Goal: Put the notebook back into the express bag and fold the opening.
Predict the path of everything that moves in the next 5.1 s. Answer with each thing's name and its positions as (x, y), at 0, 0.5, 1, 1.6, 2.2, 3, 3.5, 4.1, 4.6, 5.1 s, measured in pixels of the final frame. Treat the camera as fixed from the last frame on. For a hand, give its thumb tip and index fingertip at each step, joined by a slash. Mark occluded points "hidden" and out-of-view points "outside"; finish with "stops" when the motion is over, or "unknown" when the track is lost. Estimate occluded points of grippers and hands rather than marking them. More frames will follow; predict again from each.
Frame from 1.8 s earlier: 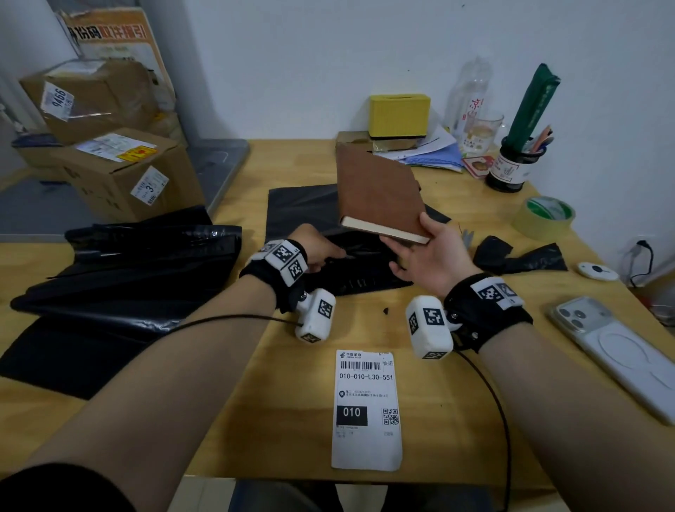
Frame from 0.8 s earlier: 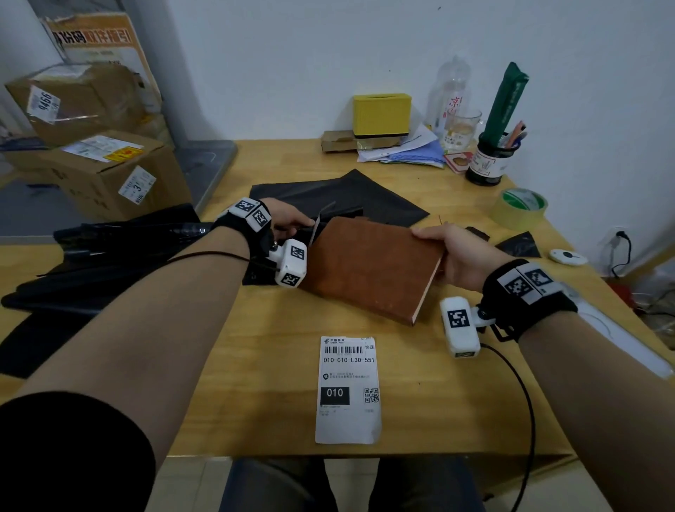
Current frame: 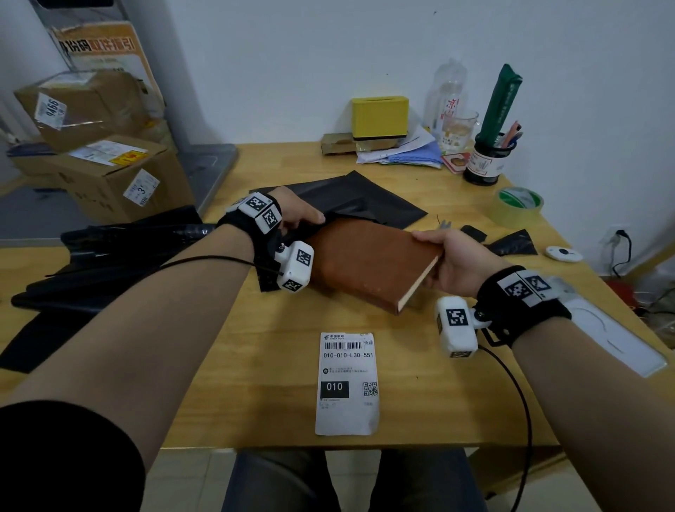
brown leather notebook: (369, 261) (354, 255) (340, 259) (335, 265) (335, 265) (335, 269) (336, 254) (318, 184) (318, 135) hidden
black plastic express bag: (322, 208) (324, 204) (322, 208) (311, 222) (315, 214) (314, 218) (313, 212) (330, 214) (326, 191) (329, 179)
left hand: (330, 220)/(308, 222) (334, 220)/(324, 218) (341, 235)/(337, 234) (280, 245)/(265, 250) (291, 245)/(275, 238) (281, 258)/(282, 261) (285, 237)/(287, 251) (278, 181)/(284, 181) (268, 156)/(265, 155) (254, 119)/(258, 133)
right hand: (412, 235)/(407, 240) (390, 239)/(388, 244) (359, 257)/(360, 259) (372, 237)/(387, 230) (372, 230)/(374, 235) (372, 234)/(369, 243) (375, 226)/(369, 231) (391, 177)/(378, 175) (399, 153)/(388, 148) (397, 117)/(379, 117)

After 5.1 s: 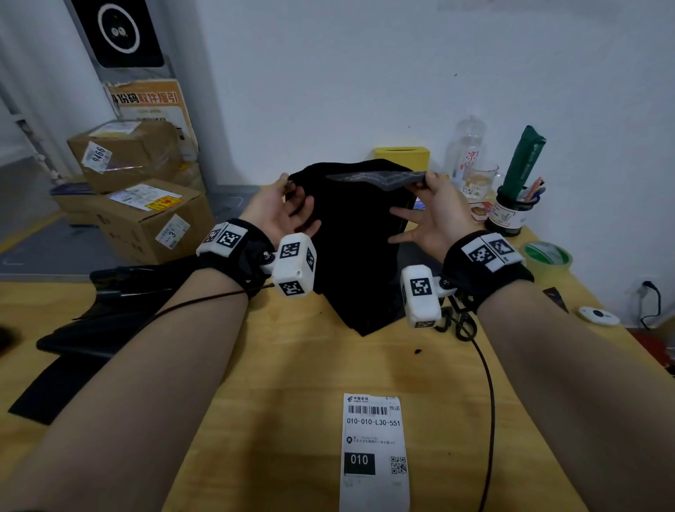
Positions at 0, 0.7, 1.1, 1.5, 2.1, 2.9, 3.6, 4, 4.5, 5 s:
black plastic express bag: (356, 232) (363, 210) (378, 198) (368, 192) (360, 312) (362, 282) (372, 269) stops
left hand: (288, 175)/(292, 189) (298, 135)/(303, 145) (328, 138)/(333, 146) (305, 167)/(302, 178) (267, 260)/(266, 273) (338, 267)/(342, 280) (318, 306)/(314, 309) (332, 307)/(329, 299) (339, 302)/(342, 297) (336, 302)/(337, 302)
right hand: (426, 176)/(408, 175) (452, 141)/(423, 144) (452, 137)/(434, 150) (458, 170)/(456, 182) (446, 240)/(442, 262) (382, 265)/(376, 282) (346, 284)/(335, 297) (347, 293)/(337, 303) (339, 300)/(333, 305) (342, 301)/(336, 305)

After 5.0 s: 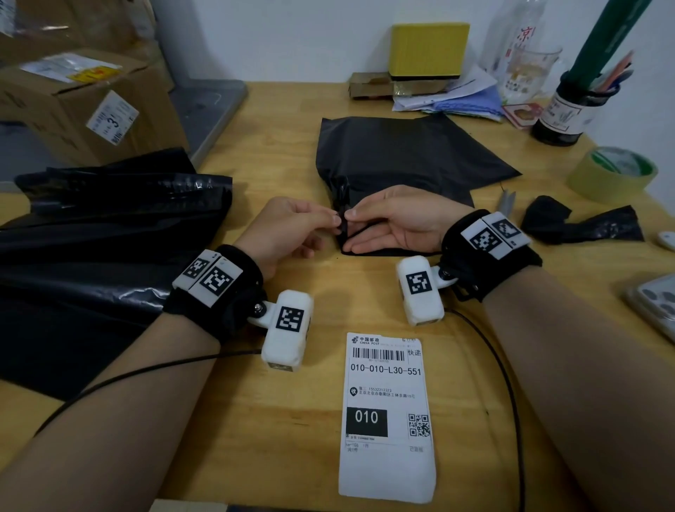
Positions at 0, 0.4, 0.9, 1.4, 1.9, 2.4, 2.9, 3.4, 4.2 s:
clear adhesive liner strip: hidden hidden (347, 220) (381, 227) (396, 219) (433, 211) (459, 247) (472, 238) (514, 235)
left hand: (337, 219)/(340, 219) (335, 213)/(335, 222) (319, 219)/(317, 225) (309, 223)/(306, 226) (306, 227)/(304, 230) (297, 230)/(297, 235) (294, 229)/(295, 240) (292, 229)/(291, 236) (405, 208)/(404, 207)
right hand: (346, 217)/(338, 224) (344, 219)/(341, 224) (360, 213)/(358, 219) (397, 210)/(393, 216) (422, 204)/(420, 212) (491, 194)/(491, 195) (479, 204)/(466, 218) (469, 224)/(474, 242) (506, 204)/(490, 217)

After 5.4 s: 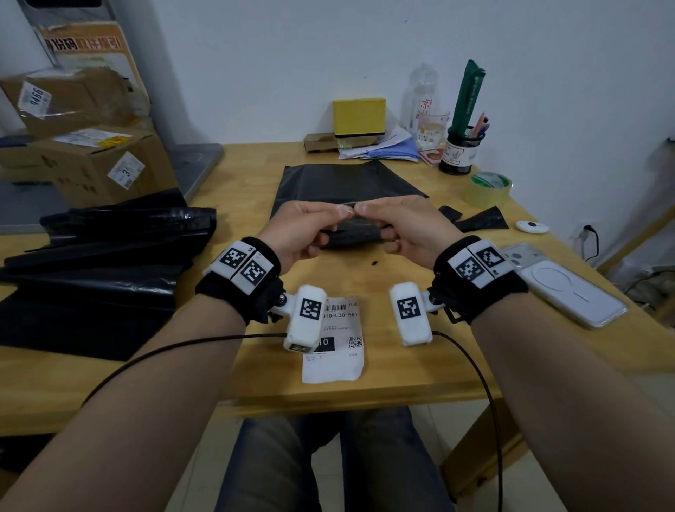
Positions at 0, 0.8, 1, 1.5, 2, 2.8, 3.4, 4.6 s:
black plastic express bag: (331, 193) (331, 193) (331, 193) (331, 193) (331, 193) (331, 193) (333, 200) (315, 220)
clear adhesive liner strip: (351, 210) (333, 234) (334, 238) (359, 206) (431, 212) (397, 214) hidden (395, 230)
left hand: (347, 210)/(351, 211) (347, 220)/(341, 230) (348, 226)/(342, 234) (343, 219)/(342, 223) (348, 212)/(354, 215) (284, 241)/(280, 239) (282, 216)/(288, 220) (242, 248)/(263, 244)
right hand: (358, 208)/(353, 212) (336, 235)/(330, 217) (339, 223)/(335, 221) (378, 205)/(377, 208) (429, 196)/(427, 200) (395, 224)/(382, 229) (394, 209)/(383, 211) (393, 251)/(374, 241)

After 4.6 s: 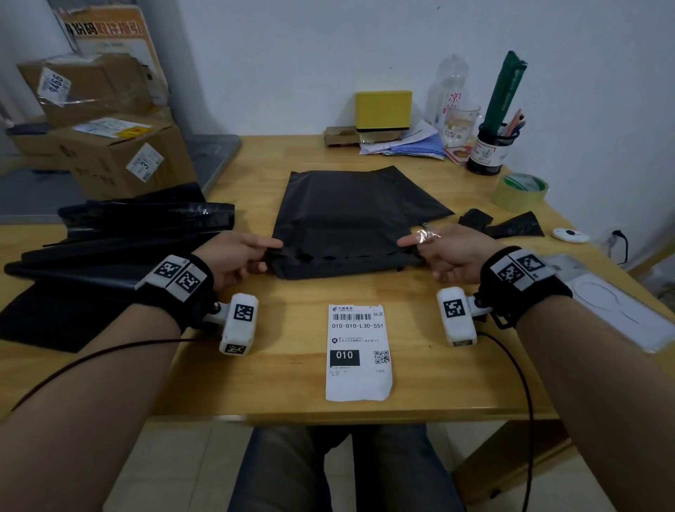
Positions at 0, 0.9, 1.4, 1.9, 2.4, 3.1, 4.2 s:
left hand: (261, 248)/(283, 244) (277, 252)/(275, 254) (274, 255)/(271, 258) (273, 255)/(268, 261) (275, 266)/(260, 276) (276, 262)/(260, 276) (339, 224)/(347, 249)
right hand: (421, 257)/(400, 246) (407, 258)/(411, 258) (407, 253)/(416, 261) (413, 253)/(426, 260) (412, 254)/(425, 262) (422, 241)/(430, 255) (348, 210)/(356, 221)

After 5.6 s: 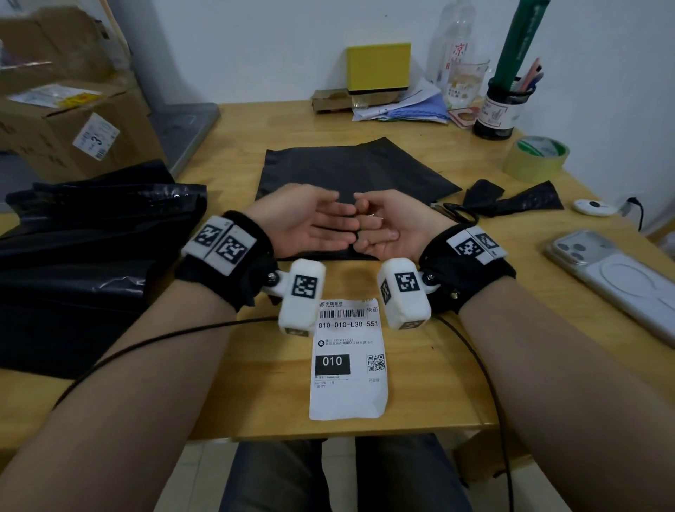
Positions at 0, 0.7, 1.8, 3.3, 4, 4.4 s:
black plastic express bag: (322, 186) (322, 200) (323, 198) (326, 204) stops
clear adhesive liner strip: (373, 220) (357, 240) (370, 227) hidden hidden hidden
left hand: (338, 199)/(352, 218) (299, 212)/(303, 232) (323, 219)/(332, 234) (288, 178)/(308, 207) (275, 214)/(288, 243) (281, 213)/(294, 237)
right hand: (355, 198)/(366, 208) (350, 198)/(361, 210) (352, 197)/(371, 210) (354, 177)/(362, 197) (378, 225)/(383, 240) (365, 203)/(369, 222)

